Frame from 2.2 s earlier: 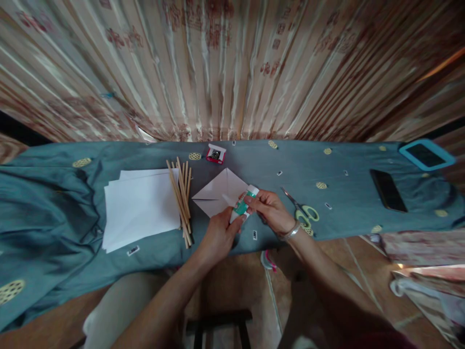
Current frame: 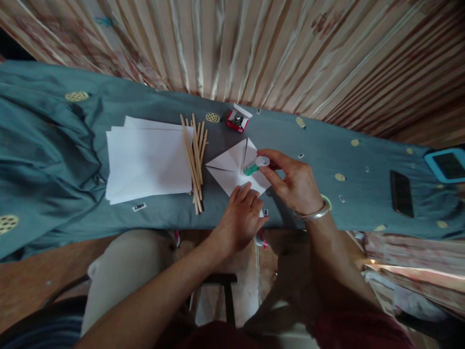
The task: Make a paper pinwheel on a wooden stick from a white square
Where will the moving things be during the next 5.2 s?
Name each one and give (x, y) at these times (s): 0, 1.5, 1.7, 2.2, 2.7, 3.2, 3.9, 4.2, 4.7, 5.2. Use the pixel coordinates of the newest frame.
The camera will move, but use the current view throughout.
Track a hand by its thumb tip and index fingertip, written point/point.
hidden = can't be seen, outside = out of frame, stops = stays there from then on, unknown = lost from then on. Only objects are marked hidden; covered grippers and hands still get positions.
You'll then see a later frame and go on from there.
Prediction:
green and white glue stick: (256, 166) (251, 169) (251, 169) (251, 168) (256, 165) (280, 156) (266, 180) (267, 182) (259, 188) (248, 183)
white glue stick cap: (261, 214) (261, 214) (262, 214) (261, 214) (261, 214) (261, 213) (241, 191) (244, 194) (244, 197) (233, 191)
left hand: (269, 217)/(262, 209) (268, 216)/(263, 208) (267, 217)/(261, 208) (267, 218)/(261, 210) (268, 217)/(261, 208) (267, 217)/(262, 210) (259, 195)/(254, 188) (258, 198)/(255, 194) (255, 200)/(254, 193) (241, 195)/(242, 180)
right hand: (261, 168)/(255, 155) (260, 171)/(246, 163) (261, 172)/(246, 164) (257, 170)/(249, 162) (256, 164)/(261, 159) (295, 146)/(293, 157) (283, 169)/(277, 168) (283, 173)/(281, 167) (273, 183)/(271, 175) (260, 179)/(256, 174)

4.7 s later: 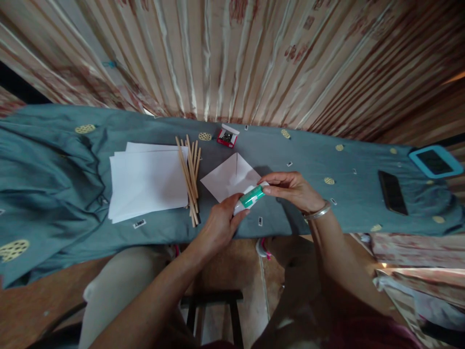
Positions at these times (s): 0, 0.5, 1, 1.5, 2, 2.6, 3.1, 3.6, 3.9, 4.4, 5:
green and white glue stick: (251, 198) (240, 194) (219, 144) (206, 144) stops
white glue stick cap: (239, 207) (229, 202) (211, 152) (205, 156) stops
left hand: (248, 209)/(247, 202) (235, 205)/(235, 191) (231, 209)/(238, 198) (228, 222)/(238, 208) (236, 219)/(238, 201) (244, 226)/(243, 208) (237, 223)/(245, 208) (238, 221)/(247, 203) (240, 220)/(249, 198) (241, 218)/(248, 194) (242, 217)/(246, 191)
right hand: (262, 192)/(260, 185) (248, 190)/(246, 184) (222, 137)/(226, 138) (205, 141)/(212, 128) (248, 220)/(242, 197) (251, 214)/(243, 212) (247, 200)/(245, 196) (246, 197)/(246, 196) stops

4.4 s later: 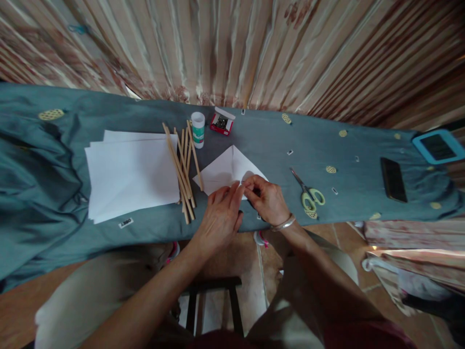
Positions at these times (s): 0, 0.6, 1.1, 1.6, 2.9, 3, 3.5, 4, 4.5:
white paper square (pinwheel): (232, 176) (233, 176) (233, 175) (232, 179) (251, 195) (250, 201) stops
left hand: (238, 212)/(245, 187) (239, 211)/(243, 184) (241, 209)/(244, 182) (235, 206)/(232, 179) (237, 215)/(241, 189) (232, 214)/(240, 187) (227, 222)/(245, 208) (229, 222)/(246, 208) (231, 222)/(245, 209)
right hand: (244, 189)/(243, 189) (243, 188)/(242, 189) (242, 188)/(241, 189) (238, 193)/(232, 186) (279, 202)/(274, 197) (278, 216)/(272, 209) (271, 227)/(263, 208) (272, 228)/(257, 218) (269, 222)/(264, 221)

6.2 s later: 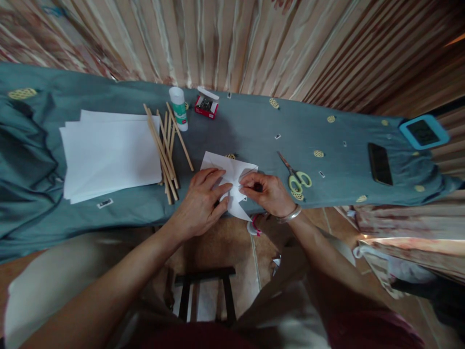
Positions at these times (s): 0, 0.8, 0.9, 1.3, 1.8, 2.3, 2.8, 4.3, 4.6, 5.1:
white paper square (pinwheel): (230, 181) (233, 182) (233, 183) (233, 182) (236, 174) (231, 181) (236, 177) (228, 172) stops
left hand: (228, 198)/(233, 189) (227, 193)/(230, 189) (228, 192)/(230, 190) (229, 185)/(233, 182) (217, 169)/(223, 157) (212, 158)/(219, 148) (210, 159)/(222, 151) (211, 165)/(221, 169) (215, 168)/(224, 171) (224, 173)/(228, 175)
right hand: (242, 190)/(241, 187) (253, 167)/(250, 156) (250, 165)/(248, 154) (239, 165)/(240, 168) (262, 166)/(261, 167) (261, 181)/(255, 181) (255, 195)/(249, 191) (240, 176)/(237, 175) stops

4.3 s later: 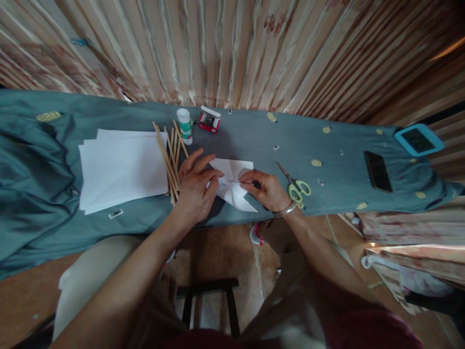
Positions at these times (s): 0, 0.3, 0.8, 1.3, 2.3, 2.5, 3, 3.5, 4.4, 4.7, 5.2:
white paper square (pinwheel): (230, 182) (230, 182) (231, 182) (234, 182) (235, 182) (236, 181) (233, 185) (224, 193) (233, 184) stops
left hand: (215, 176)/(224, 179) (219, 179)/(226, 181) (227, 184)/(231, 185) (231, 190)/(234, 189) (234, 189)/(233, 194) (234, 188)/(233, 195) (226, 178)/(231, 180) (219, 173)/(224, 167) (221, 169)/(223, 157) (224, 172)/(227, 161) (226, 176)/(229, 168)
right hand: (242, 185)/(239, 184) (242, 185)/(239, 186) (241, 184)/(239, 186) (242, 184)/(239, 187) (240, 185)/(237, 179) (247, 173)/(245, 164) (232, 164)/(233, 156) (229, 176)/(231, 172) (262, 201)/(261, 192) (249, 220)/(244, 198) (248, 211)/(243, 207)

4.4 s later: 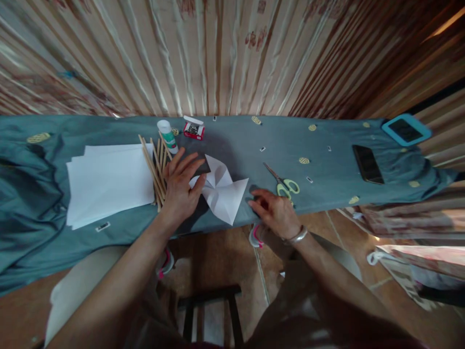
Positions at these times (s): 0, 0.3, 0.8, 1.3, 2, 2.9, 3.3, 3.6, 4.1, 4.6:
left hand: (205, 175)/(207, 163) (208, 178)/(212, 167) (211, 181)/(214, 174) (206, 182)/(211, 176) (204, 182)/(213, 180) (221, 190)/(220, 193) (225, 193)/(223, 193) (226, 196)/(223, 194) (224, 194)/(223, 192) (201, 181)/(204, 172)
right hand: (250, 203)/(249, 195) (238, 224)/(231, 202) (236, 214)/(231, 211) (231, 199)/(228, 201) (230, 195)/(230, 193) (230, 193)/(229, 191) (229, 193)/(229, 191) (230, 193)/(229, 191) (228, 194)/(227, 190) (227, 192)/(230, 188)

